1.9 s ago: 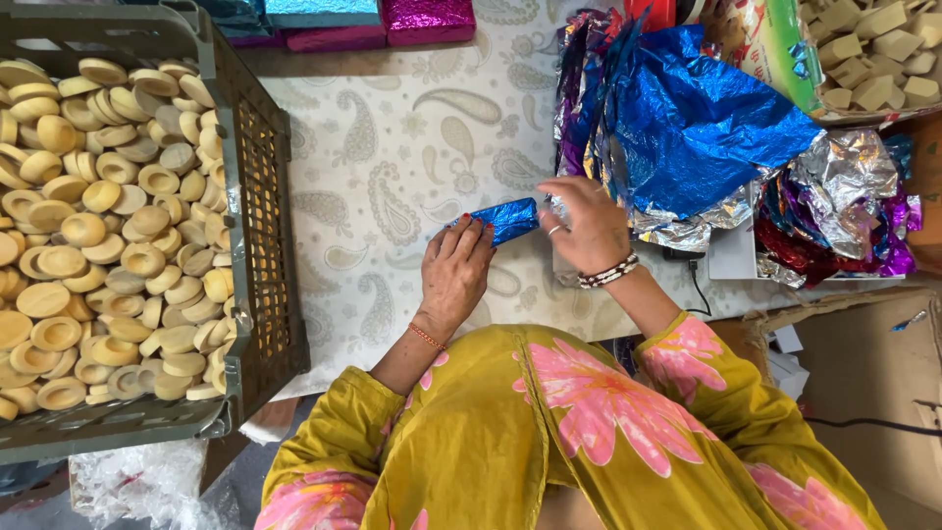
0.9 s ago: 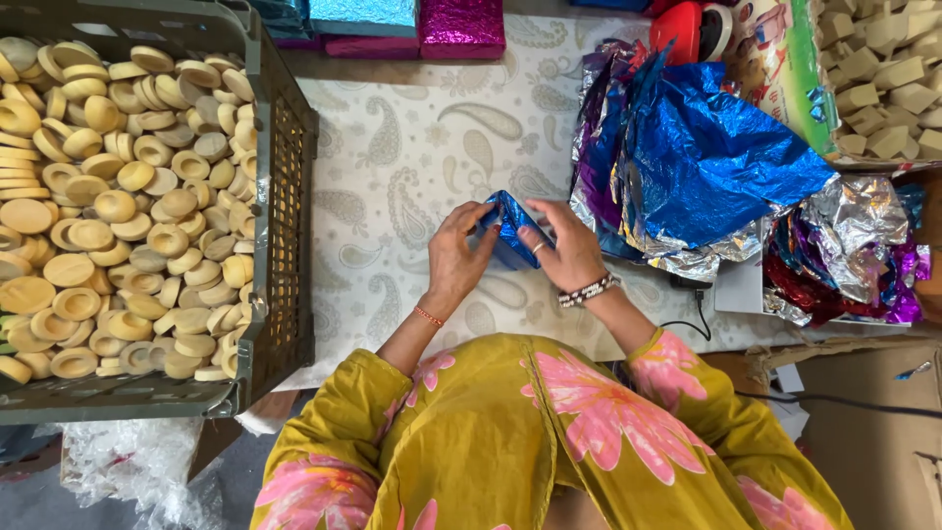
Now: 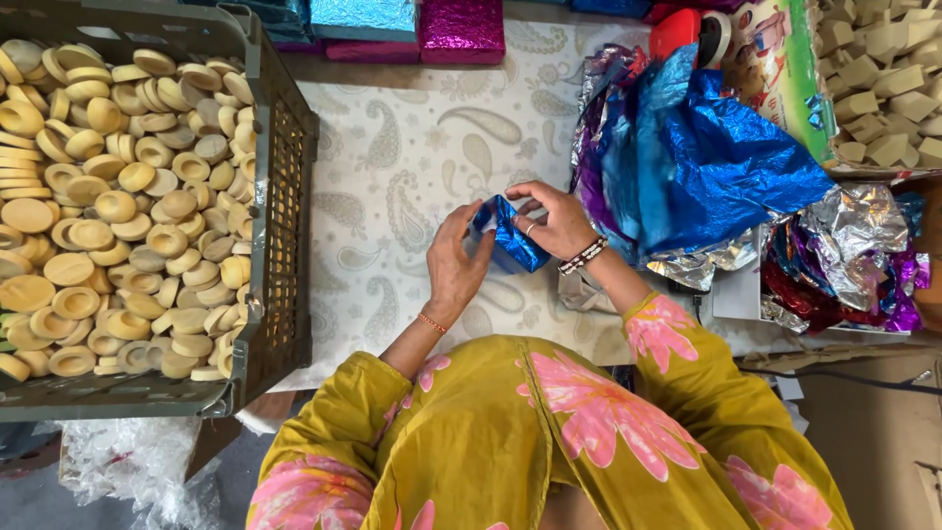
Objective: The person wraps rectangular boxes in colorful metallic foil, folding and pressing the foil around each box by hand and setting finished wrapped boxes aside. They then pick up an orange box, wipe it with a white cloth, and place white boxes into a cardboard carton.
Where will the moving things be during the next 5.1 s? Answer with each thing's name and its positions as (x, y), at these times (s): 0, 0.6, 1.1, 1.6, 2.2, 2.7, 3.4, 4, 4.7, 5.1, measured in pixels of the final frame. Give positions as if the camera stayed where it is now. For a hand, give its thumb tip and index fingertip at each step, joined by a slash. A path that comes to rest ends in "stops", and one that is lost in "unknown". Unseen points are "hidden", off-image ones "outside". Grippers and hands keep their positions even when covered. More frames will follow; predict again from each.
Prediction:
left hand: (492, 236)/(484, 205) (507, 229)/(494, 188) (508, 219)/(504, 198) (508, 222)/(505, 210) (480, 211)/(489, 195) (501, 213)/(502, 197) (502, 218)/(503, 208) (503, 214)/(502, 196) (498, 214)/(498, 191) (493, 221)/(496, 192)
right hand: (519, 220)/(511, 195) (523, 221)/(532, 201) (527, 213)/(527, 205) (526, 216)/(526, 208) (524, 214)/(524, 203) (524, 212)/(524, 200) (526, 216)/(521, 207) (523, 220)/(517, 211) (526, 229)/(516, 209) (502, 264)/(525, 212)

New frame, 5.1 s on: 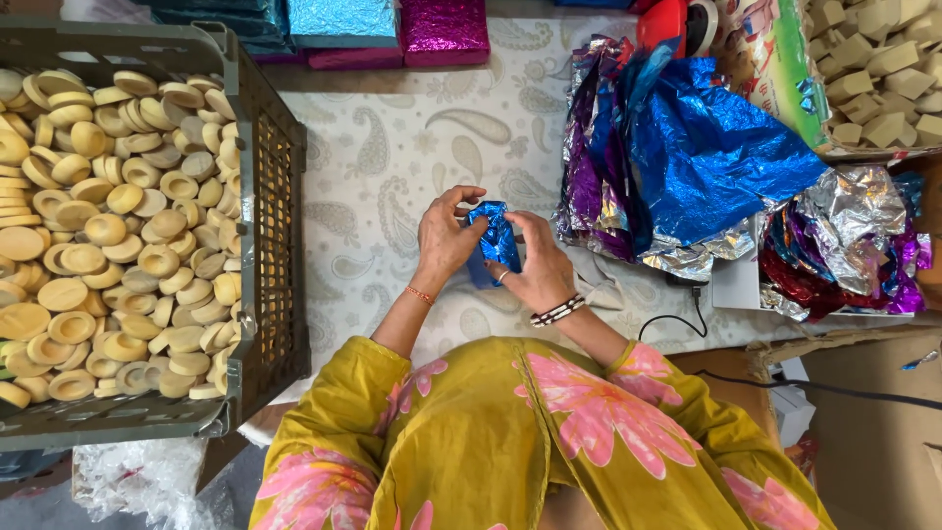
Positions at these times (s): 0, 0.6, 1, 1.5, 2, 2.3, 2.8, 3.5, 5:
left hand: (481, 222)/(482, 193) (471, 232)/(473, 211) (465, 233)/(478, 208) (469, 232)/(481, 219) (468, 236)/(478, 223) (464, 232)/(474, 220) (468, 229)/(479, 213) stops
right hand: (492, 265)/(511, 212) (490, 273)/(485, 228) (491, 272)/(484, 229) (494, 268)/(493, 226) (700, 106)/(696, 101) (736, 73)/(743, 66) (665, 125)/(665, 134) (698, 83)/(700, 85) (692, 106)/(705, 103)

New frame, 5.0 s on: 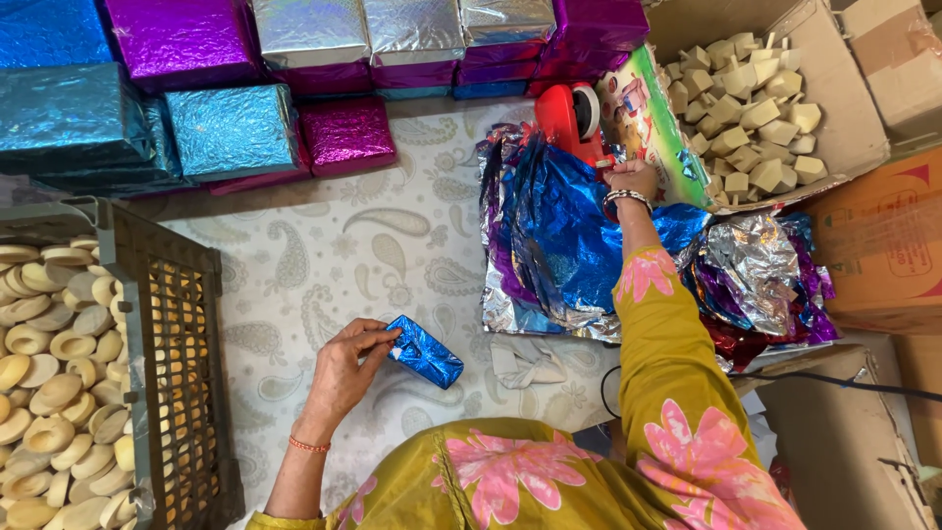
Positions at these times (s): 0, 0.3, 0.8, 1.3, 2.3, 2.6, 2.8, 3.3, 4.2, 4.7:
blue foil-wrapped box: (424, 352) (415, 357) (405, 378) (399, 397) (399, 393) (389, 406) (384, 413) (394, 401) (371, 421) (375, 394)
left hand: (387, 348)/(397, 329) (380, 349)/(388, 334) (381, 355)/(391, 339) (380, 362)/(389, 347) (374, 368)/(383, 355) (370, 377)/(382, 361) (390, 394)/(380, 373) (368, 392)/(361, 360) (366, 415)/(316, 388) (342, 403)/(314, 343)
right hand: (604, 173)/(615, 169) (616, 167)/(625, 166) (416, 339)/(424, 325) (403, 352)/(411, 333) (401, 355)/(426, 335) (422, 333)/(431, 333) (441, 354)/(443, 350) (429, 385)/(434, 357) (405, 430)/(397, 416) (441, 363)/(430, 342)

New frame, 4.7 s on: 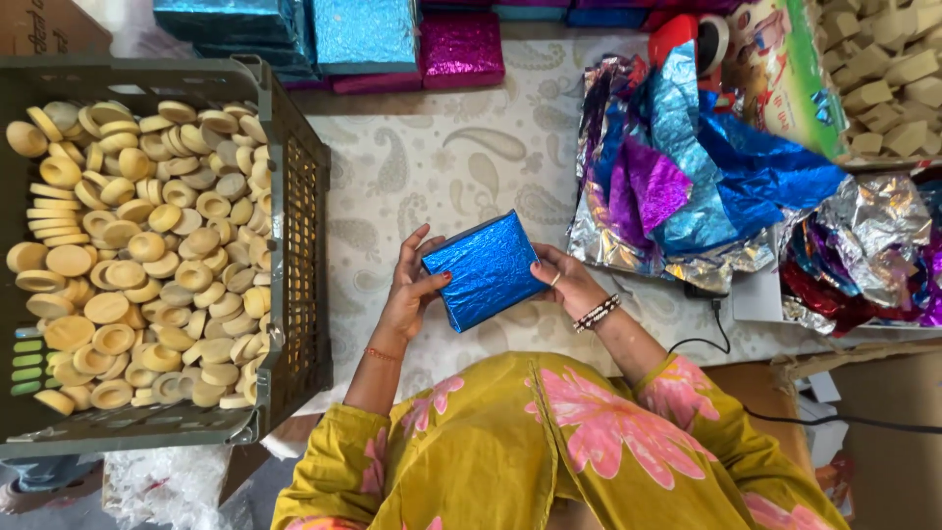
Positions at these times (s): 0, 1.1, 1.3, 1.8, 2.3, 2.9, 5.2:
blue foil-wrapped box: (484, 271) (474, 15) (465, 6) (458, 4) (469, 14) stops
left hand: (448, 279)/(425, 225) (423, 237)/(405, 211) (424, 238)/(405, 211) (427, 237)/(407, 210) (431, 236)/(414, 211) (432, 238)/(417, 211) unknown
right hand: (536, 265)/(524, 250) (519, 45)/(515, 45) (511, 39)/(508, 39) (495, 35)/(497, 45) (515, 138)/(505, 135) (520, 311)/(513, 290) (735, 456)/(745, 454)

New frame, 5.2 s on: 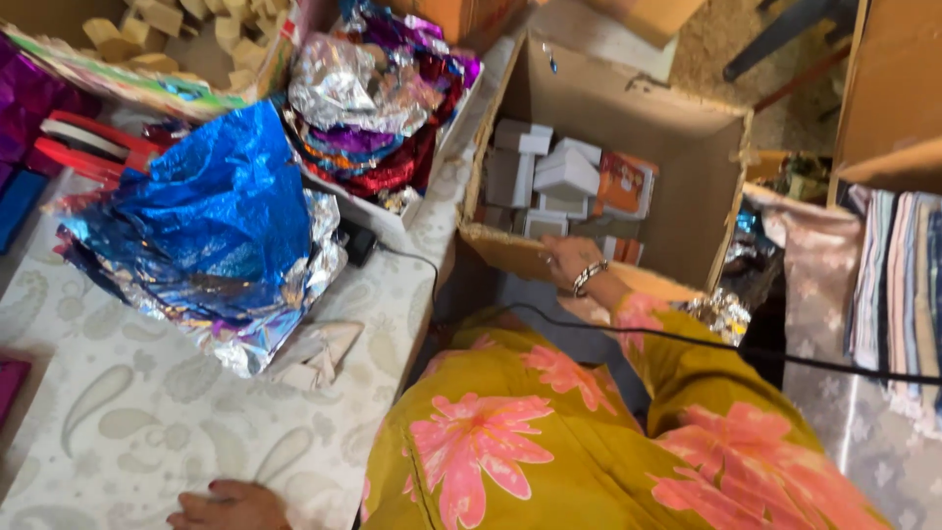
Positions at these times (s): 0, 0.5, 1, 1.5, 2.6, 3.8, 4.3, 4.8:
orange printed box: hidden (620, 231) (620, 231) (606, 240) (593, 237) (501, 321) (207, 422) (249, 421)
right hand: (547, 257)/(548, 247) (547, 245)/(549, 232) (544, 193)/(538, 198) (614, 217)/(617, 214) (597, 226)/(609, 213) (466, 306)/(451, 327) (247, 442)/(201, 437) (305, 401)/(284, 389)

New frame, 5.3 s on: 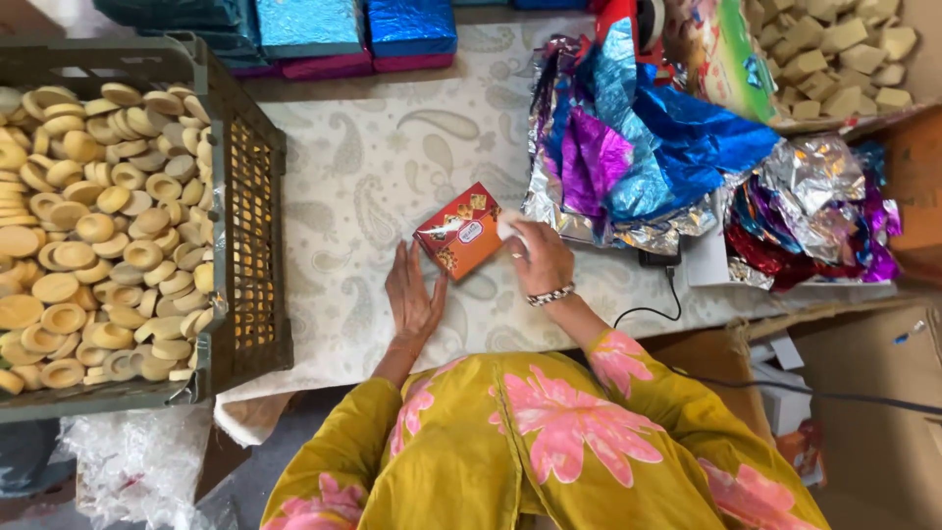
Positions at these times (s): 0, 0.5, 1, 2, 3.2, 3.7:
orange printed box: (462, 231) (449, 237) (456, 227) (451, 234) (488, 225) (469, 241)
white cloth: (514, 227) (468, 187) (442, 215) (448, 224) (446, 241) (488, 200)
left hand: (444, 275)/(413, 242) (451, 258)/(412, 218) (452, 260)/(413, 218) (441, 255)/(401, 222) (453, 252)/(438, 231) (461, 244)/(438, 236)
right hand: (514, 247)/(513, 226) (458, 221)/(444, 194) (460, 231)/(457, 218) (472, 241)/(465, 223) (454, 266)/(442, 241) (489, 207)/(481, 182)

